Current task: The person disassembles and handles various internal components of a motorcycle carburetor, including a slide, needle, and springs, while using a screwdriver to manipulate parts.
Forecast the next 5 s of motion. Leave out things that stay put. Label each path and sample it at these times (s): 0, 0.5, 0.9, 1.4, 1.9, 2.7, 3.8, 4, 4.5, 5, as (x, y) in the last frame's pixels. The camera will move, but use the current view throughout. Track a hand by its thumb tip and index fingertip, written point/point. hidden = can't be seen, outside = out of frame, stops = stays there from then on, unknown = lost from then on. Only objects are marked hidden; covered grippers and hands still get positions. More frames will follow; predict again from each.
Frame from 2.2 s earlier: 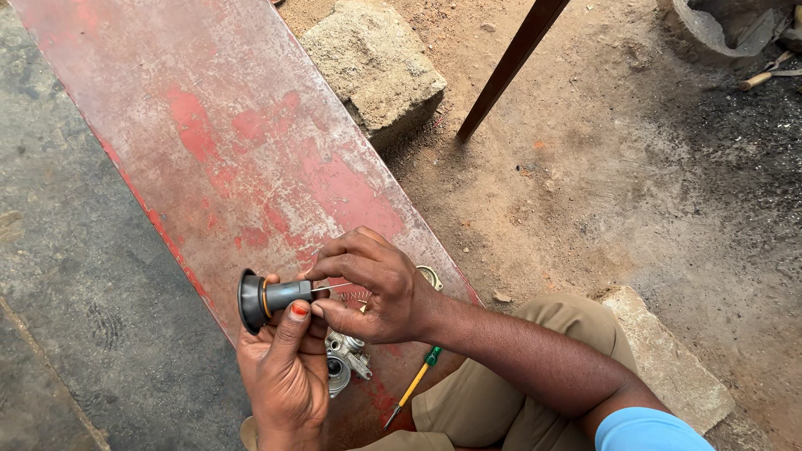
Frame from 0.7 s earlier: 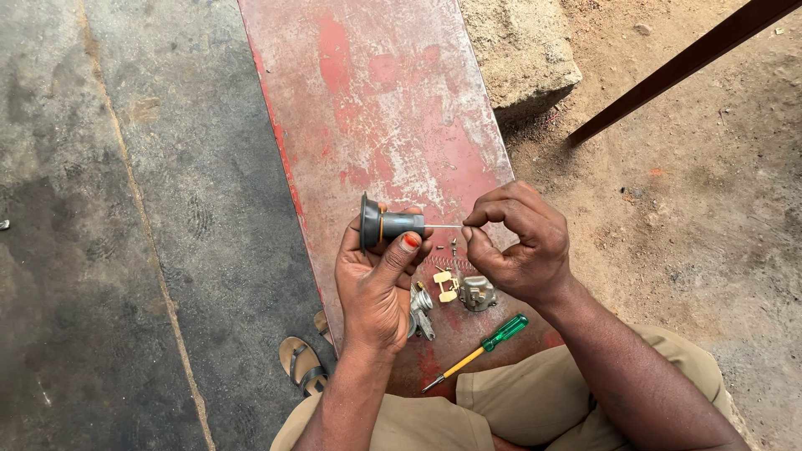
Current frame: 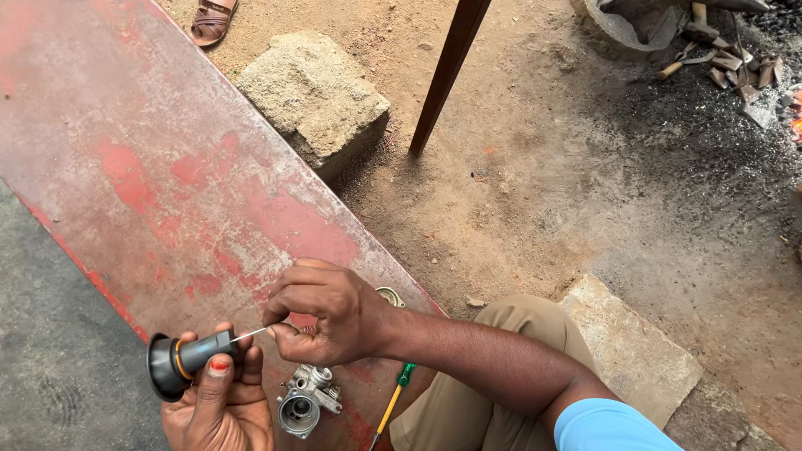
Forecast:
black carburetor slide with diaphragm and needle: (186, 360) (179, 358) (184, 356) (185, 356) (205, 352) (241, 340) (299, 355) (301, 353) (305, 342) (368, 284)
left hand: (225, 360)/(192, 340) (212, 362)/(188, 341) (215, 359)/(189, 337) (221, 357)/(191, 334) (237, 353)/(207, 332) (272, 343)/(248, 326) (308, 350)/(225, 352) (309, 352)/(227, 347) (312, 348)/(234, 342) (315, 371)/(285, 347)
right hand: (282, 329)/(276, 318) (282, 330)/(280, 319) (280, 337)/(267, 311) (281, 328)/(276, 317) (268, 343)/(264, 328) (298, 322)/(296, 312) (315, 375)/(295, 339) (315, 386)/(286, 339) (321, 380)/(279, 318) (361, 313)/(365, 256)

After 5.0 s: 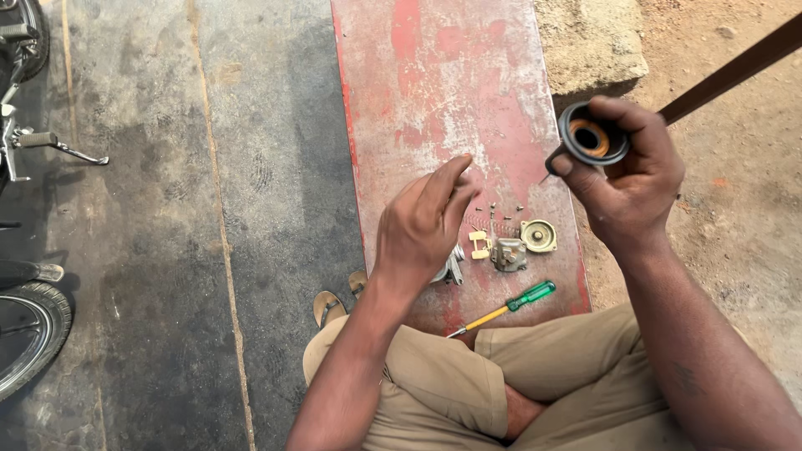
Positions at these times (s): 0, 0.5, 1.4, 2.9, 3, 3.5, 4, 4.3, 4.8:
black carburetor slide with diaphragm and needle: (589, 137) (656, 177) (586, 203) (640, 185) (645, 182) (485, 216) (492, 218) (490, 230) (473, 242)
left hand: (473, 198)/(463, 163) (212, 318)/(132, 323) (432, 231)/(384, 169) (453, 263)/(439, 185) (447, 254)/(434, 183) (433, 191)/(426, 185) (416, 156)/(399, 148) (422, 186)/(427, 184) (428, 177)/(428, 168)
right hand: (563, 160)/(605, 109) (629, 182)/(667, 155) (571, 224)/(611, 169) (611, 199)/(652, 152) (618, 200)/(662, 152) (476, 239)/(481, 190) (482, 238)/(495, 182) (483, 249)/(489, 204) (480, 255)/(466, 221)

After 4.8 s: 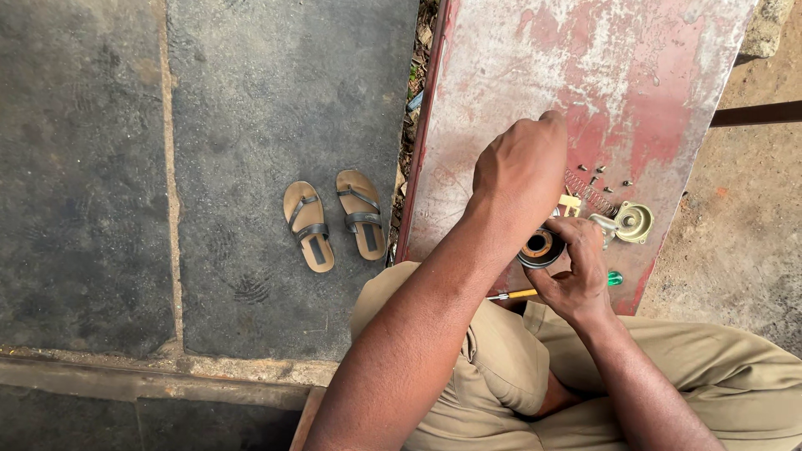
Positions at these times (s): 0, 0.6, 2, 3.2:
black carburetor slide with diaphragm and needle: (539, 244) (561, 228) hidden hidden
left hand: (543, 151)/(544, 138) (561, 170)/(560, 168) (582, 157)/(585, 159) (585, 157)/(588, 162)
right hand: (533, 259)/(549, 220) (537, 236)/(565, 207) (544, 225)/(578, 192) (534, 228)/(567, 206)

